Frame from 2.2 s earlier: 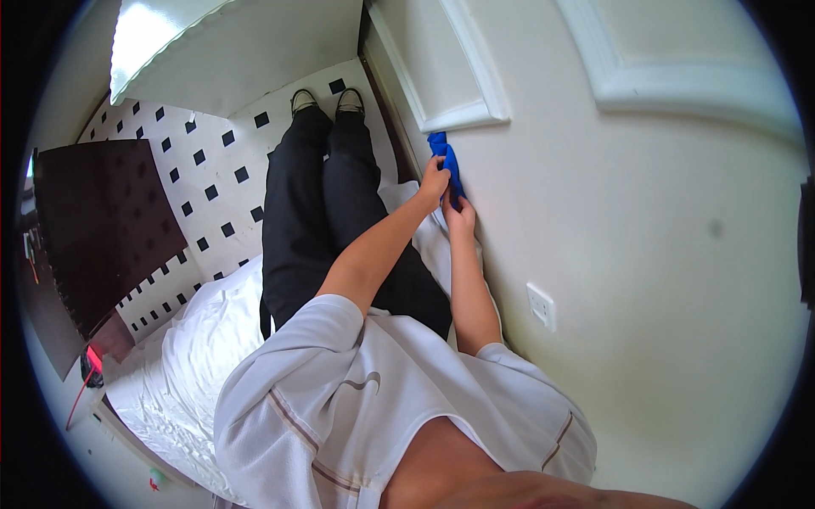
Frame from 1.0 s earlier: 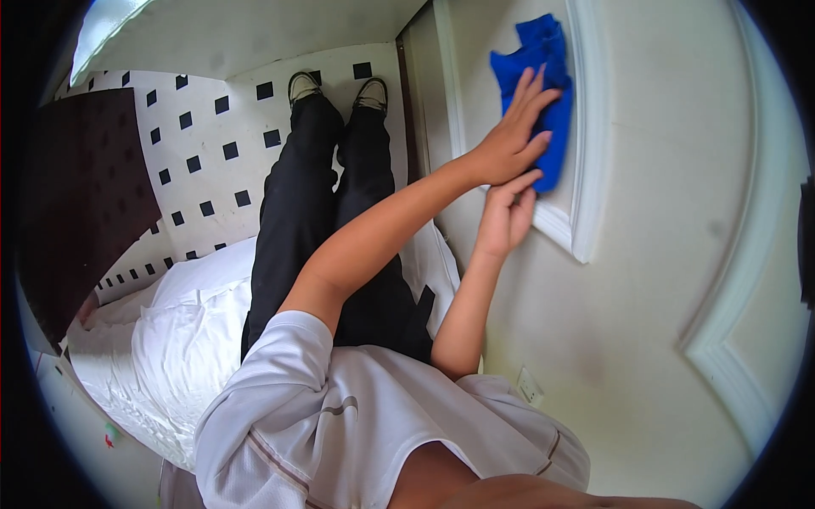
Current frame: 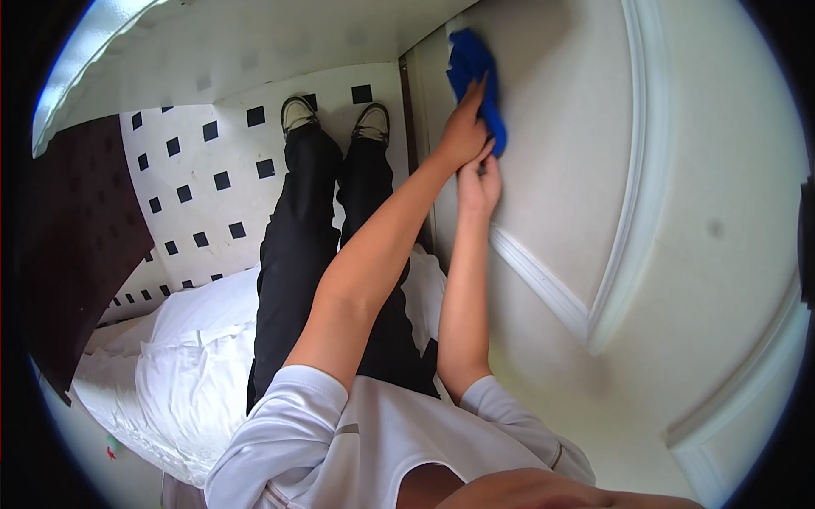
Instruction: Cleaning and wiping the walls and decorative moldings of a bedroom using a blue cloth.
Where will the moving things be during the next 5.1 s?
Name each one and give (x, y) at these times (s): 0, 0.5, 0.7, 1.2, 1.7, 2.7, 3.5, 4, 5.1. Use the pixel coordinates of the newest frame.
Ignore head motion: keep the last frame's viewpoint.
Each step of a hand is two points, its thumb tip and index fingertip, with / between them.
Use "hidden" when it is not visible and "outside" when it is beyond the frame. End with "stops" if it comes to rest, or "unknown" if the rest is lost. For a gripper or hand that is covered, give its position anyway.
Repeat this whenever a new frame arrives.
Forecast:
blue cloth: (475, 84) (451, 51) (455, 67) (473, 231) (449, 118) (514, 299) (431, 130) (430, 408) (499, 147)
left hand: (480, 119)/(487, 72) (470, 60)/(473, 27) (461, 76)/(437, 45) (468, 214)/(468, 209) (444, 114)/(445, 114) (512, 290)/(515, 291) (294, 308)/(285, 277) (376, 398)/(393, 402) (332, 248)/(325, 219)
right hand: (490, 145)/(488, 129) (488, 98)/(487, 86) (475, 109)/(471, 101) (467, 237)/(466, 227) (459, 142)/(450, 131) (511, 298)/(509, 288) (433, 165)/(446, 134) (453, 428)/(456, 397) (582, 127)/(595, 82)

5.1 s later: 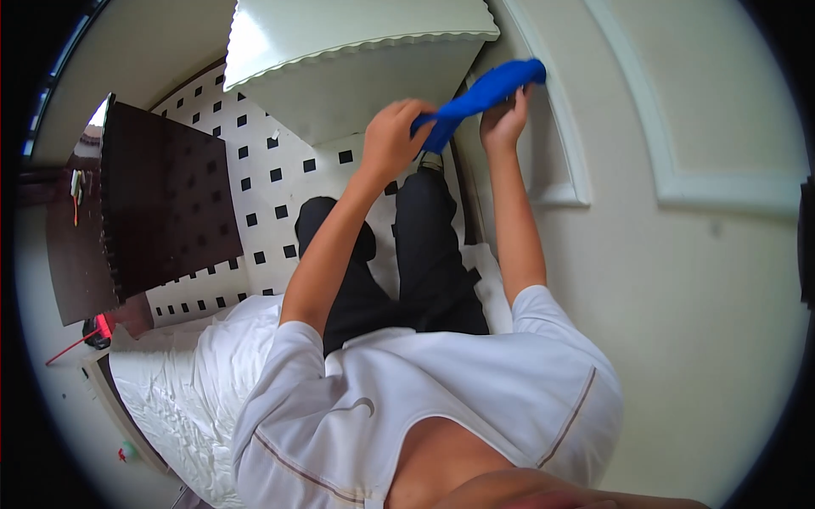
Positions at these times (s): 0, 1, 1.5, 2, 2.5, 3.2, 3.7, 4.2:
blue cloth: (484, 94) (445, 114) (462, 98) (314, 238) (285, 197) (274, 80) (287, 80) (312, 117)
left hand: (430, 120)/(429, 107) (466, 180)/(457, 171) (449, 129)/(450, 124) (312, 218)/(318, 206) (269, 227)/(266, 185) (263, 80)/(257, 75) (263, 85)/(268, 73) (298, 109)/(300, 116)
right hand: (522, 88)/(527, 72) (444, 110)/(462, 98) (472, 81)/(482, 68) (348, 231)/(359, 191) (342, 185)/(357, 179) (296, 95)/(311, 89) (322, 107)/(331, 109) (341, 124)/(339, 122)

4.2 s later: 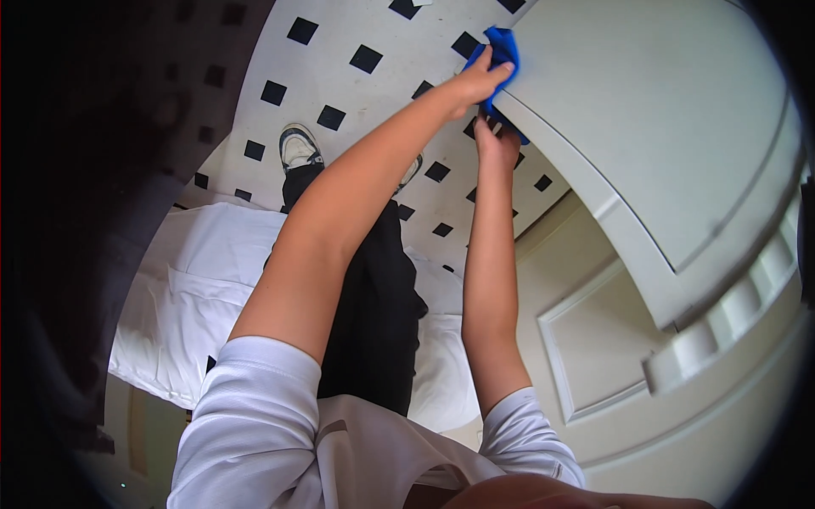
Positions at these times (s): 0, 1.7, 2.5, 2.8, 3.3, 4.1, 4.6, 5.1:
blue cloth: (500, 70) (606, 22) (548, 4) outside hidden outside hidden outside
left hand: (516, 67)/(489, 48) (638, 17)/(618, 8) outside outside unknown
right hand: (516, 120)/(513, 107) (541, 100)/(548, 69) (504, 28)/(502, 24) (637, 21)/(632, 8) (725, 77)/(721, 46) outside unknown

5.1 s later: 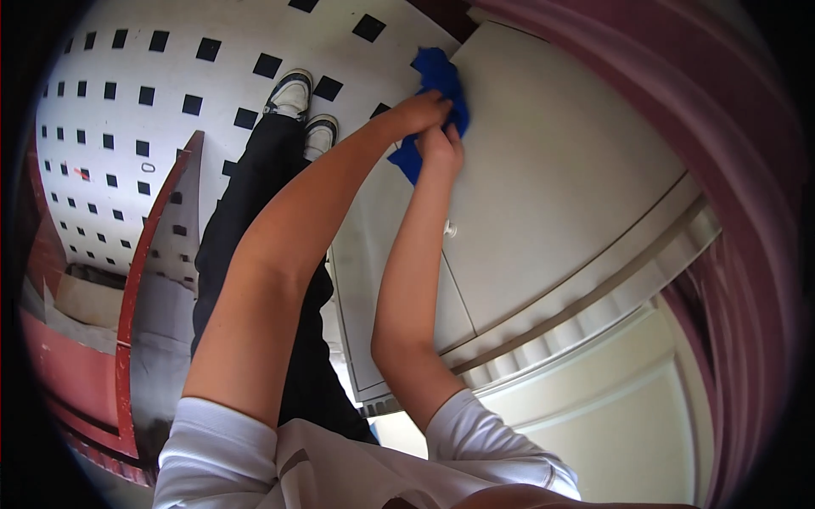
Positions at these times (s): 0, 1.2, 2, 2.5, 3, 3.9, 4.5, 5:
blue cloth: (436, 104) (447, 33) (263, 378) hidden hidden outside (147, 424) (167, 428)
left hand: (456, 109)/(447, 111) (493, 48)/(487, 44) (310, 454)/(205, 433) unknown
right hand: (454, 126)/(445, 115) (506, 48)/(497, 34) (386, 362)/(375, 351) unknown

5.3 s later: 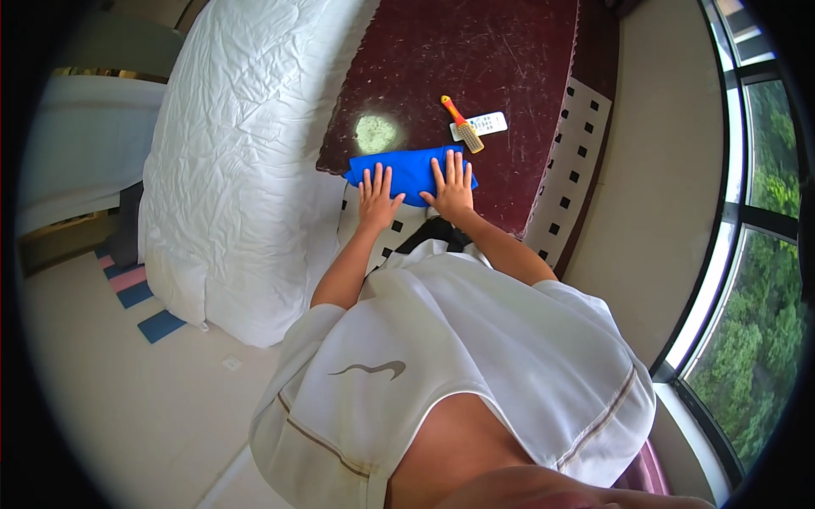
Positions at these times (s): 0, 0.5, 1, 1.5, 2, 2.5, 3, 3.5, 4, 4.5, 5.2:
blue cloth: (411, 174) (387, 145) (369, 142) (356, 169) (378, 164) (454, 145) (369, 156) (353, 165) (386, 168) (434, 171) (485, 186)
left hand: (401, 194)/(386, 166) (382, 164)/(373, 133) (354, 162)/(362, 134) (339, 184)/(356, 164) (356, 177)/(382, 166) (427, 153)/(453, 145) (341, 154)/(364, 157) (330, 165)/(347, 170) (350, 165)/(375, 172) (406, 168)/(433, 175) (458, 181)/(488, 184)
right hand: (421, 192)/(434, 158) (393, 158)/(414, 128) (369, 154)/(394, 133) (358, 189)/(376, 173) (373, 166)/(401, 178) (455, 151)/(481, 164) (354, 165)/(378, 171) (330, 173)/(353, 190) (358, 173)/(384, 194) (417, 175)/(442, 198) (472, 186)/(500, 204)

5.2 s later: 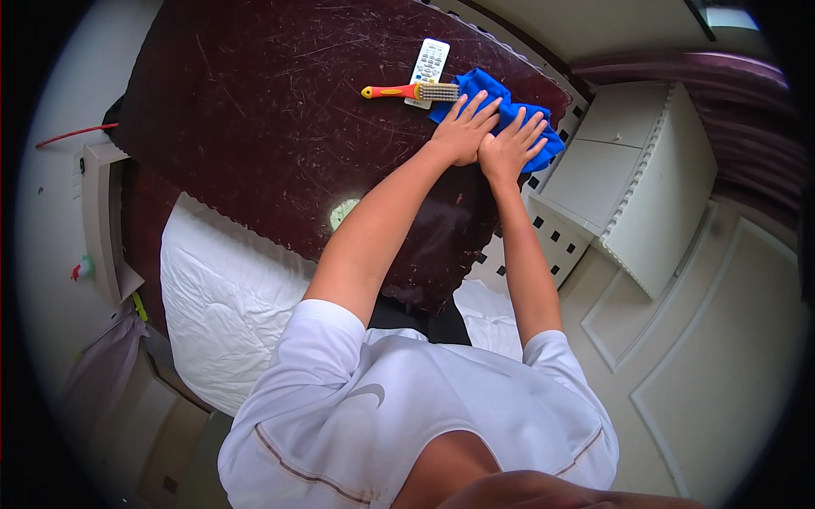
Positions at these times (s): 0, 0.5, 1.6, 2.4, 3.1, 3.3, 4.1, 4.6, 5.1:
blue cloth: (498, 118) (503, 101) (505, 79) (442, 208) (479, 92) (459, 144) (427, 263) (428, 251) (476, 157)
left hand: (483, 149)/(495, 115) (487, 130)/(498, 98) (501, 112)/(502, 73) (452, 237)/(454, 203) (534, 125)/(544, 95) (498, 178)/(509, 149) (416, 267)/(430, 266) (441, 274)/(454, 242) (514, 181)/(511, 153)
right hand: (493, 134)/(527, 109) (497, 116)/(527, 91) (495, 91)/(528, 64) (454, 213)/(496, 211) (549, 86)/(567, 100) (501, 141)/(544, 144) (421, 269)/(455, 252) (453, 228)/(487, 215) (510, 126)/(546, 123)

